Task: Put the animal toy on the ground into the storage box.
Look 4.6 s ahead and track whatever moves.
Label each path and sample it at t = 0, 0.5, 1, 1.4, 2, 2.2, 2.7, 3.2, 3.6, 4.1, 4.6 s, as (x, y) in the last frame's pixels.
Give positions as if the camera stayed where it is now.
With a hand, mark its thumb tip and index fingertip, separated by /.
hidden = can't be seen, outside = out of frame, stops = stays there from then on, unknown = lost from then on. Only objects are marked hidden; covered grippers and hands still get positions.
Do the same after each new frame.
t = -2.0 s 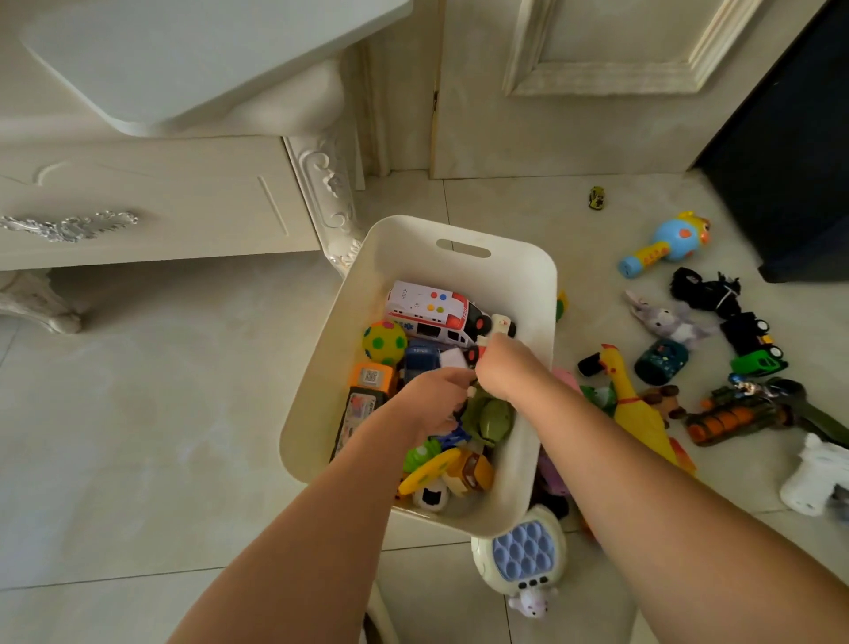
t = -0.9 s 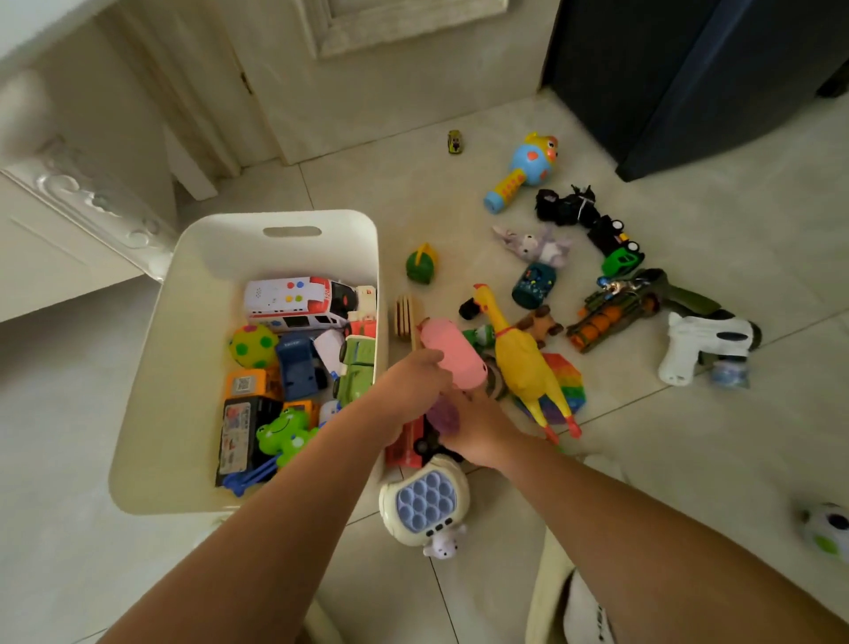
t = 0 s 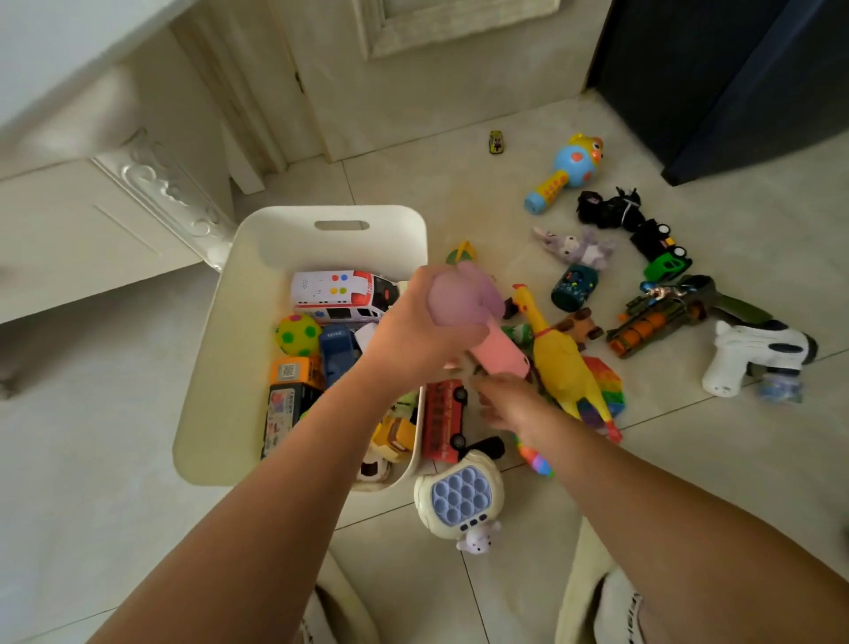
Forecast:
purple round toy: (463, 297) (365, 286) (283, 302) (208, 307) (272, 399) (276, 421) (272, 428) (267, 435) stops
red double-decker toy bus: (446, 420) (451, 414) (456, 321) (335, 340) (342, 369) (344, 368) (354, 374) stops
white and blue pop-it game console: (460, 495) (460, 495) (460, 495) (460, 495) (460, 495) (460, 495) (460, 495) (458, 496) (460, 492) (508, 374) (386, 261)
pink handheld game toy: (499, 351) (499, 351) (499, 351) (499, 351) (499, 351) (499, 351) (499, 351) (499, 351) (499, 351) (499, 351) (480, 340)
left hand: (479, 330)/(460, 276) (391, 301)/(377, 268) (308, 305)/(306, 292) (243, 305)/(228, 296) (284, 426)/(260, 394) (274, 424)/(272, 408) (333, 317)/(343, 289) (487, 429)/(501, 387) (476, 420)/(479, 378) (521, 380)/(490, 352) (386, 264)/(389, 261)
right hand: (464, 377)/(469, 385) (424, 408)/(461, 364) (467, 273)/(437, 283) (299, 320)/(323, 318) (329, 379)/(358, 329) (334, 382)/(357, 337) (389, 287)/(373, 274) (470, 488)/(501, 471) (476, 488)/(487, 467) (532, 336)/(497, 340) (479, 367)/(492, 332)

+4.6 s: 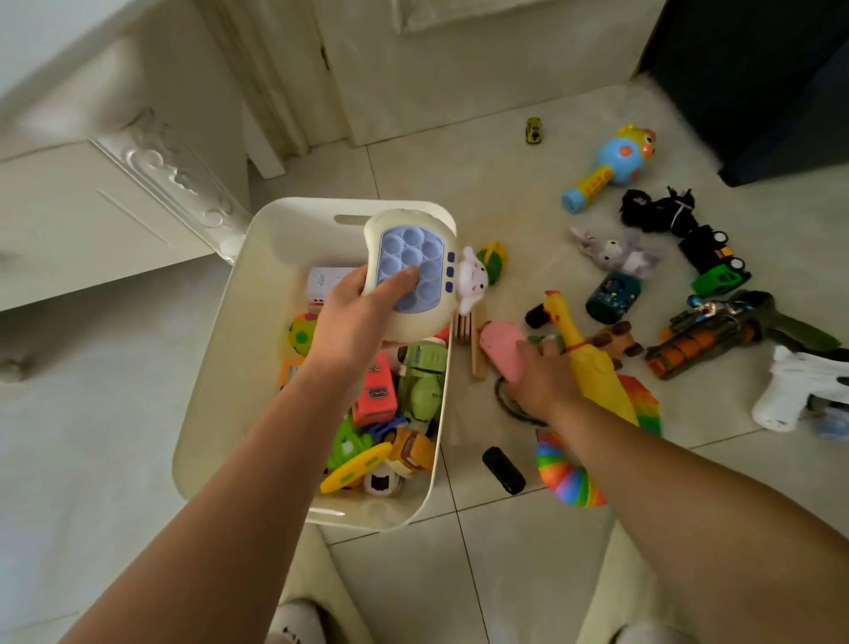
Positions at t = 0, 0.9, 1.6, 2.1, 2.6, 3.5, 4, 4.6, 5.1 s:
white and blue pop-it game console: (411, 270) (227, 302) (268, 343) (320, 315) (295, 374) (312, 389) stops
pink handheld game toy: (505, 351) (372, 264) (376, 259) (384, 259) stops
yellow rubber chicken: (596, 376) (596, 376) (596, 376) (596, 376) (596, 376) (596, 376) (596, 376) (608, 344) (569, 346)
left hand: (412, 273)/(415, 268) (237, 298)/(250, 294) (276, 341)/(281, 339) (254, 360)/(260, 365) (269, 397)/(263, 373) (281, 351)/(276, 325) (551, 330)/(559, 310) (563, 351)/(550, 363) (560, 339)/(525, 341)
right hand: (503, 380)/(520, 342) (389, 250)/(385, 246) (386, 277)/(385, 274) (329, 314)/(349, 322) (303, 345)/(320, 324) (344, 280)/(321, 276) (601, 323)/(584, 314) (571, 368)/(609, 341) (679, 341)/(691, 343)

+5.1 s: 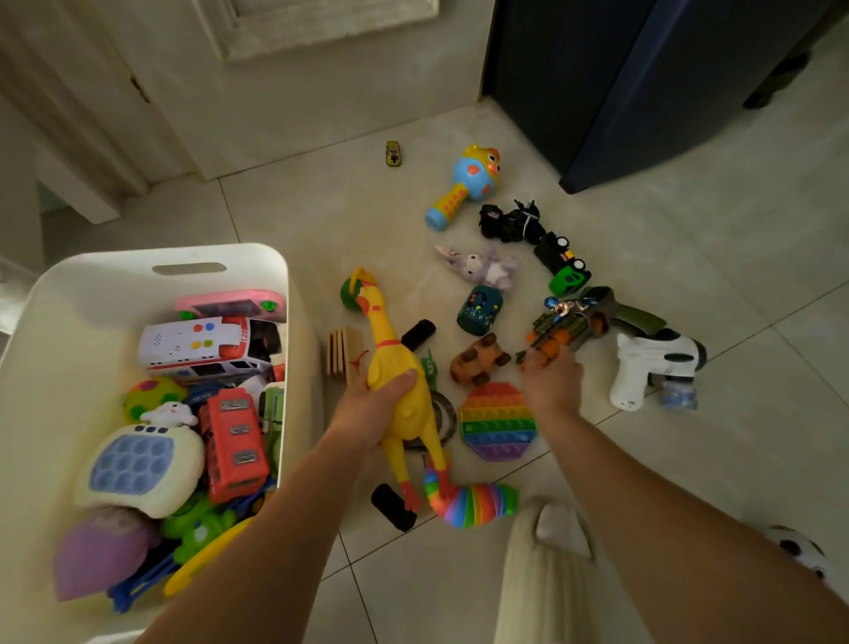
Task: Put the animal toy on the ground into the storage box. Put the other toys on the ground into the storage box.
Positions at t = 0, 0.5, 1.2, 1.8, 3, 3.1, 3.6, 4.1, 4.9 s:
yellow rubber chicken: (398, 385) (413, 370) (370, 361) outside outside outside (63, 465) (140, 535) (158, 532)
green and orange toy gun: (581, 323) (583, 326) (504, 286) (190, 337) (156, 384) (156, 375) (126, 390) stops
left hand: (417, 366)/(393, 370) (432, 350)/(412, 355) (393, 342)/(377, 351) outside outside/(5, 427) outside/(8, 432) (41, 419)/(86, 419) outside/(9, 375) (47, 482)/(67, 466)
right hand: (534, 346)/(547, 345) (525, 352)/(556, 357) (471, 338)/(457, 327) (153, 457)/(166, 404) (98, 439)/(129, 437) (88, 432)/(130, 434) (68, 348)/(77, 392) (95, 534)/(89, 479) (131, 521)/(116, 483)

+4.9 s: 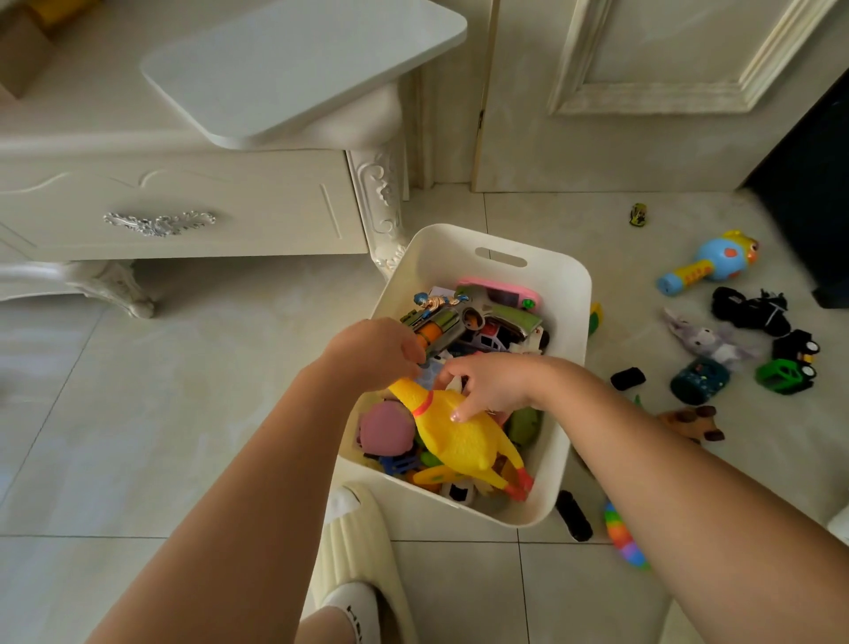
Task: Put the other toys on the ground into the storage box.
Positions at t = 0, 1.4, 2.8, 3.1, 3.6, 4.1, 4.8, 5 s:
yellow rubber chicken: (459, 433) (467, 466) stops
rainbow caterpillar toy: (624, 538) (624, 538) (642, 439) (641, 404) (607, 300) (428, 351) (477, 351) (478, 352)
brown toy animal: (691, 426) (691, 426) (691, 426) (676, 425) (688, 381) (518, 337) (509, 345) (506, 349)
left hand: (421, 365)/(423, 361) (528, 366)/(535, 371) (678, 406)/(668, 429) (677, 369)/(662, 396) (624, 268)/(623, 291) (439, 316)/(440, 341) (484, 308)/(478, 340) (485, 308)/(480, 343)
right hand: (452, 417)/(433, 387) (560, 339)/(548, 337) (669, 422)/(647, 415) (675, 397)/(698, 392) (693, 352)/(695, 358) (501, 322)/(503, 321) (503, 347)/(519, 335) (491, 340)/(498, 334)

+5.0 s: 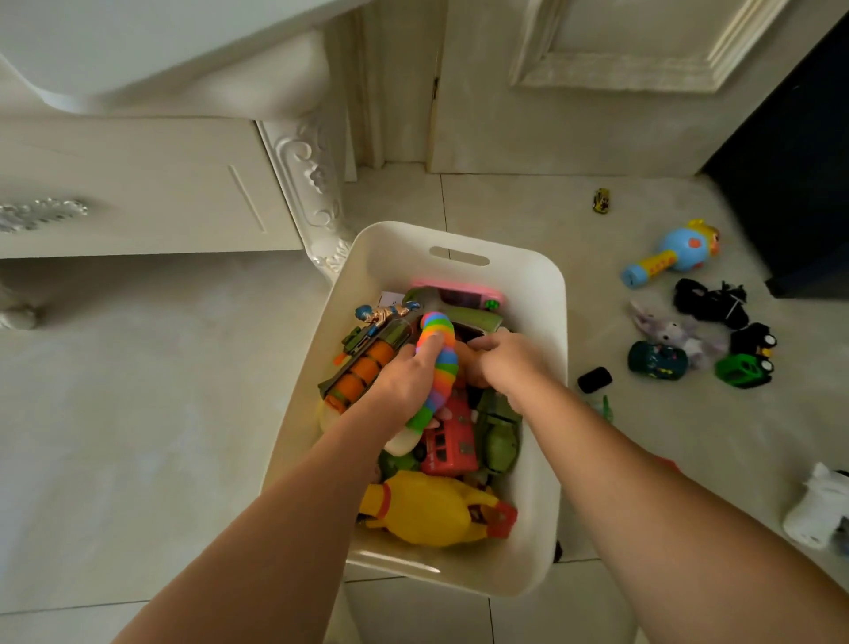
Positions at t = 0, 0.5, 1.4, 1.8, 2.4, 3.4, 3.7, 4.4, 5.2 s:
rainbow caterpillar toy: (436, 368) (433, 355) (513, 337) (508, 356) stops
small green toy dinosaur: (602, 409) (602, 409) (602, 409) (602, 409) (621, 416) (602, 395) (616, 393) (587, 354) (432, 442)
dark teal cylindrical toy: (657, 360) (657, 360) (657, 360) (657, 360) (657, 360) (649, 358) (644, 387) (655, 355) (481, 515)
left hand: (444, 320)/(439, 356) (436, 324)/(431, 344) (472, 418)/(455, 368) (508, 342)/(512, 318) (615, 421)/(605, 399) (621, 384)/(609, 384) (637, 379)/(621, 381) (614, 333)/(605, 339) (460, 441)/(451, 450)
right hand: (452, 351)/(459, 342) (474, 299)/(473, 304) (487, 383)/(494, 334) (550, 312)/(537, 270) (646, 440)/(646, 417) (657, 371)/(671, 327) (651, 390)/(671, 346) (650, 343)/(657, 325) (474, 554)/(455, 464)

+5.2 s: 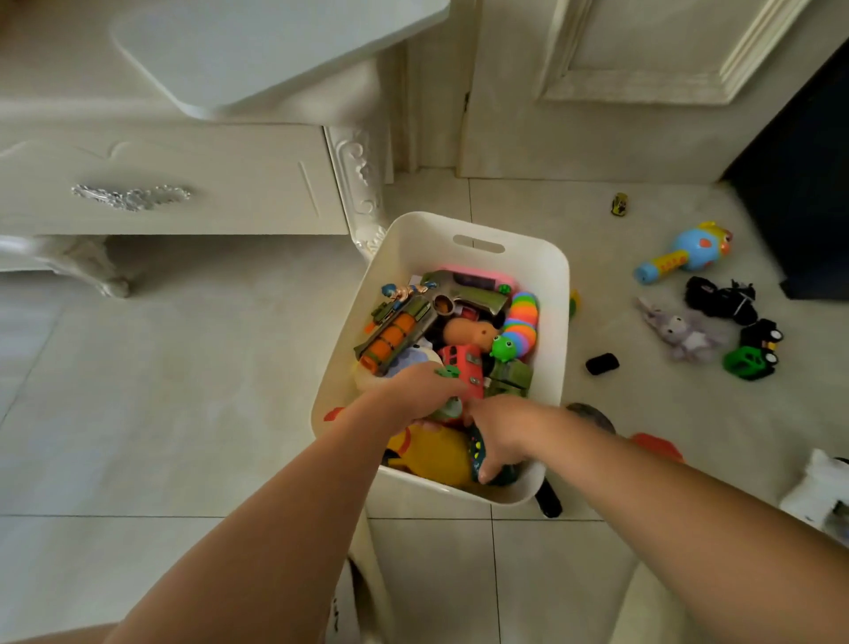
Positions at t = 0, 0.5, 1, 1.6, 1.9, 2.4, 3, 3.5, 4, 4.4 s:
small green toy dinosaur: (448, 392) (464, 396) (498, 384) stops
white toy bubble gun: (820, 491) (820, 491) (820, 491) (820, 491) (820, 491) (826, 495) (702, 332) (470, 301) (503, 290) (513, 286)
left hand: (471, 388)/(464, 396) (472, 405)/(481, 385) (463, 364)/(487, 352) (654, 389)/(675, 388) (682, 421)/(698, 423) (675, 438)/(683, 443) (727, 346)/(671, 334) (479, 303)/(473, 301) (499, 276)/(476, 293) (508, 264)/(475, 248)
right hand: (479, 482)/(468, 415) (504, 369)/(485, 350) (543, 338)/(501, 320) (740, 415)/(723, 394) (798, 469)/outside (765, 499)/(760, 490) (675, 387)/(679, 381) (561, 327)/(548, 320) (591, 323)/(586, 307) (611, 325)/(607, 302)

